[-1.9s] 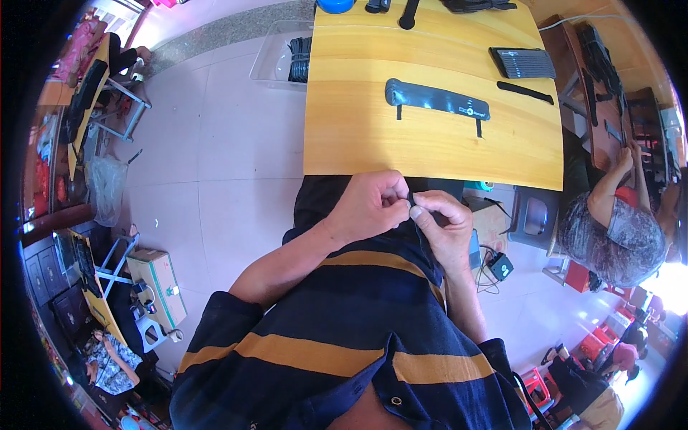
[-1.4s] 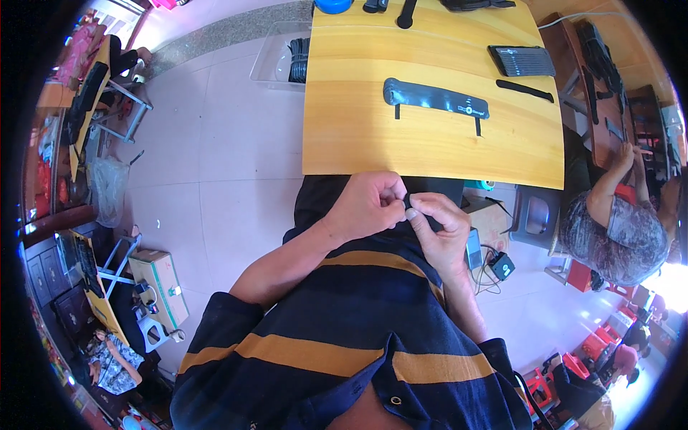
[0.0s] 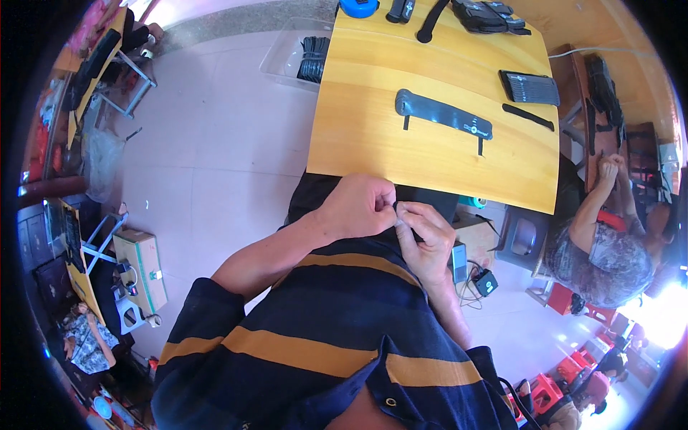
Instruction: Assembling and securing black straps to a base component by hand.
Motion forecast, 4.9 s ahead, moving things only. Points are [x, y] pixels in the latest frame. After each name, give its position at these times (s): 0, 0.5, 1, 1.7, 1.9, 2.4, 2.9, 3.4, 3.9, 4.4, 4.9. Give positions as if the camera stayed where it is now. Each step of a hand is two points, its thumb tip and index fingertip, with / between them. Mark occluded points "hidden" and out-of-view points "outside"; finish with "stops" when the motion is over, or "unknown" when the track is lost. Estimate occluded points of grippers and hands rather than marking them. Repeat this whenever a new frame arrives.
left hand: [388, 215]/[384, 214] [385, 213]/[385, 213] [392, 209]/[392, 209] [395, 208]/[394, 209] [395, 208]/[394, 209] [394, 206]/[394, 209] [399, 204]/[397, 206] [396, 204]/[397, 207] [391, 202]/[384, 204] [395, 204]/[387, 205] [395, 208]/[380, 211]
right hand: [399, 219]/[400, 213] [394, 220]/[395, 213] [402, 213]/[404, 201] [402, 214]/[406, 202] [402, 214]/[406, 203] [404, 213]/[406, 201] [404, 212]/[408, 200] [404, 211]/[407, 199] [401, 208]/[403, 203] [399, 212]/[402, 202] [405, 203]/[409, 203]

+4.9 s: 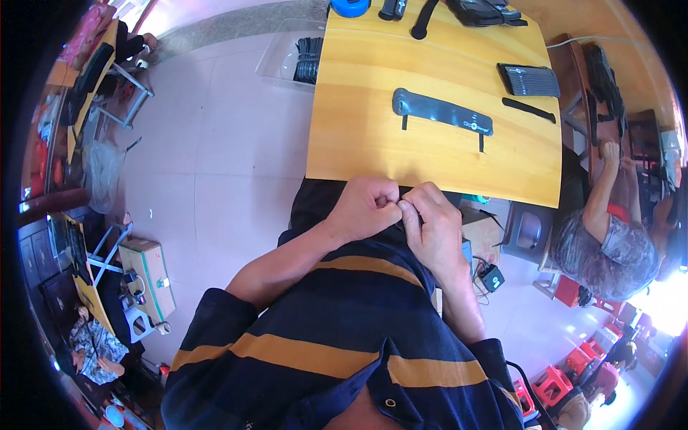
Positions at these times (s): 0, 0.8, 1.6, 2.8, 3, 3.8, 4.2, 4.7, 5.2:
glossy dark plastic sleeve with white logo: [401, 204] [403, 204] hidden [435, 184] [475, 204] [481, 240] [465, 242] [466, 231] [476, 233]
black hook-and-loop strap: hidden hidden hidden [418, 201] [439, 259] [534, 169] [553, 141] [529, 131] [529, 131]
left hand: [396, 210]/[381, 213] [396, 209]/[386, 212] [406, 210]/[397, 207] [420, 214]/[404, 223] [403, 303]/[382, 299] [556, 163]/[543, 171] [558, 139]/[549, 145] [495, 131]/[480, 128] [511, 160]/[518, 132]
right hand: [405, 205]/[410, 204] [408, 206]/[412, 207] [419, 196]/[423, 202] [448, 165]/[437, 178] [519, 178]/[509, 181] [524, 234]/[515, 236] [513, 231]/[502, 236] [514, 222]/[503, 225] [522, 227]/[510, 230]

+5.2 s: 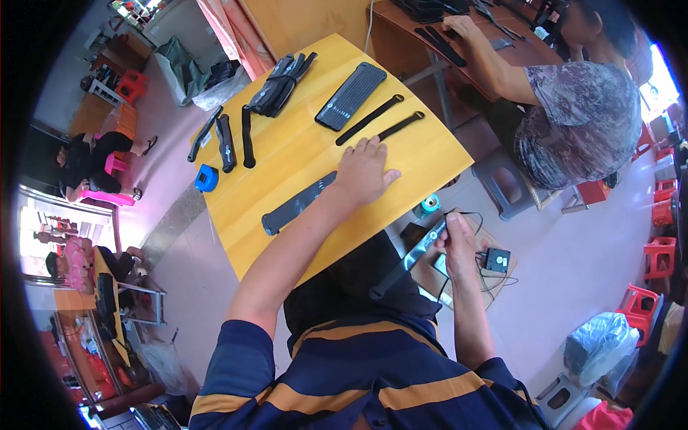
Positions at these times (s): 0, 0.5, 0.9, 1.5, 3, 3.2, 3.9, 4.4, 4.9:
glossy dark plastic sleeve with white logo: [411, 258] [379, 250] [355, 278] [334, 302] [343, 299] [340, 298] [332, 300] [322, 310] [319, 312]
left hand: [394, 173]/[382, 143] [390, 256]/[383, 232] [364, 281]/[368, 269] [325, 294]/[328, 291] [341, 303]/[342, 301] [337, 303]/[338, 302] [332, 307]/[327, 310] [320, 319]/[317, 324] [320, 319]/[316, 323]
right hand: [452, 214]/[443, 226] [413, 213]/[404, 229] [362, 270]/[353, 246] [339, 303]/[336, 284] [344, 304]/[345, 298] [344, 304]/[346, 300] [336, 307]/[335, 303] [328, 314]/[327, 312] [326, 317]/[323, 315]

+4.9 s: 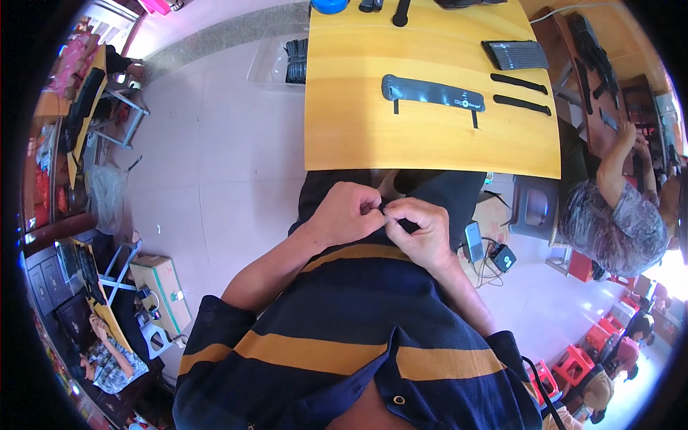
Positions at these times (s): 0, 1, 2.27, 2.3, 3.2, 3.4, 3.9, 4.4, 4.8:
glossy dark plastic sleeve with white logo: [382, 209] [377, 215] [385, 211] [385, 211] [383, 209] [386, 209] [392, 210] [404, 204] [405, 205]
left hand: [375, 216]/[364, 219] [369, 222]/[367, 228] [381, 218]/[381, 224] [380, 218]/[381, 224] [377, 218]/[374, 223] [377, 216]/[373, 220] [387, 216]/[377, 222] [398, 219]/[385, 224] [396, 224]/[384, 227]
right hand: [388, 219]/[389, 215] [382, 226]/[385, 221] [391, 220]/[394, 217] [391, 220]/[394, 217] [389, 222]/[389, 219] [391, 220]/[391, 218] [397, 218]/[397, 213] [409, 213]/[414, 214] [406, 216]/[415, 218]

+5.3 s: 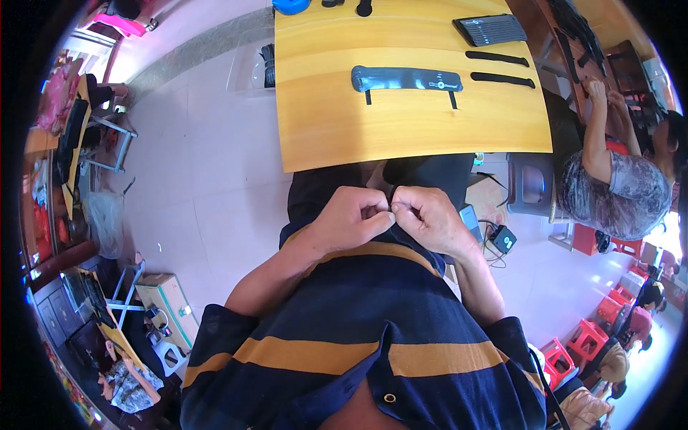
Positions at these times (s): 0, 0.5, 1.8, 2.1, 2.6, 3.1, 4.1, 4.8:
glossy dark plastic sleeve with white logo: [390, 198] hidden [536, 203] [522, 219] [498, 216] [499, 206] [487, 172] [430, 141]
black hook-and-loop strap: hidden hidden [327, 119] [394, 77] [582, 122] [517, 108] stops
left hand: [386, 217]/[377, 222] [373, 219]/[362, 223] [255, 115]/[261, 130] [284, 53]/[287, 68] [586, 103]/[581, 113] [486, 91]/[487, 99] [488, 179]/[483, 184] [410, 140]/[411, 142]
right hand: [397, 208]/[404, 211] [384, 210]/[393, 214] [572, 226]/[562, 239] [569, 232]/[556, 247] [544, 224]/[529, 236] [540, 210]/[528, 223] [519, 162]/[500, 184] [427, 142]/[424, 122]

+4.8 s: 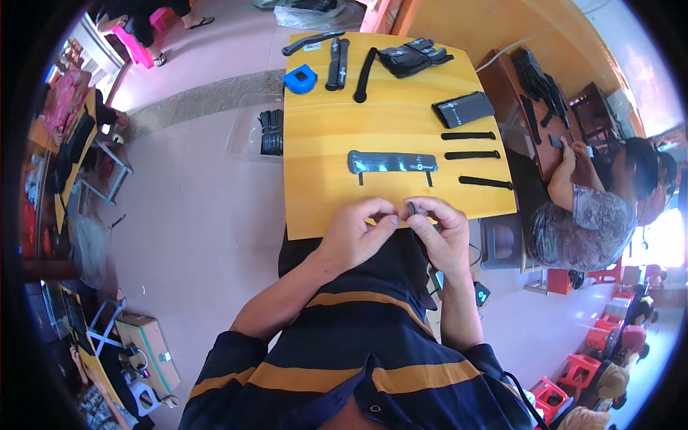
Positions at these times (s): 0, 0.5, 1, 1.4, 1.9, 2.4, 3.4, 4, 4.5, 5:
glossy dark plastic sleeve with white logo: [412, 218] [390, 229] [388, 244] [381, 245] [383, 250] [383, 258] [387, 259] [376, 233] stops
left hand: [396, 217]/[396, 218] [375, 214]/[377, 217] [372, 229]/[374, 230] [364, 231]/[365, 229] [367, 236]/[370, 235] [369, 246]/[367, 249] [378, 248]/[376, 250] [370, 237]/[370, 237] [365, 237]/[365, 237] [363, 235]/[364, 236]
right hand: [409, 219]/[407, 203] [388, 211]/[386, 210] [380, 219]/[384, 230] [371, 221]/[376, 237] [373, 226]/[374, 244] [373, 235]/[379, 252] [383, 237]/[381, 255] [379, 235]/[382, 227] [377, 238]/[375, 231] [376, 238]/[376, 237]

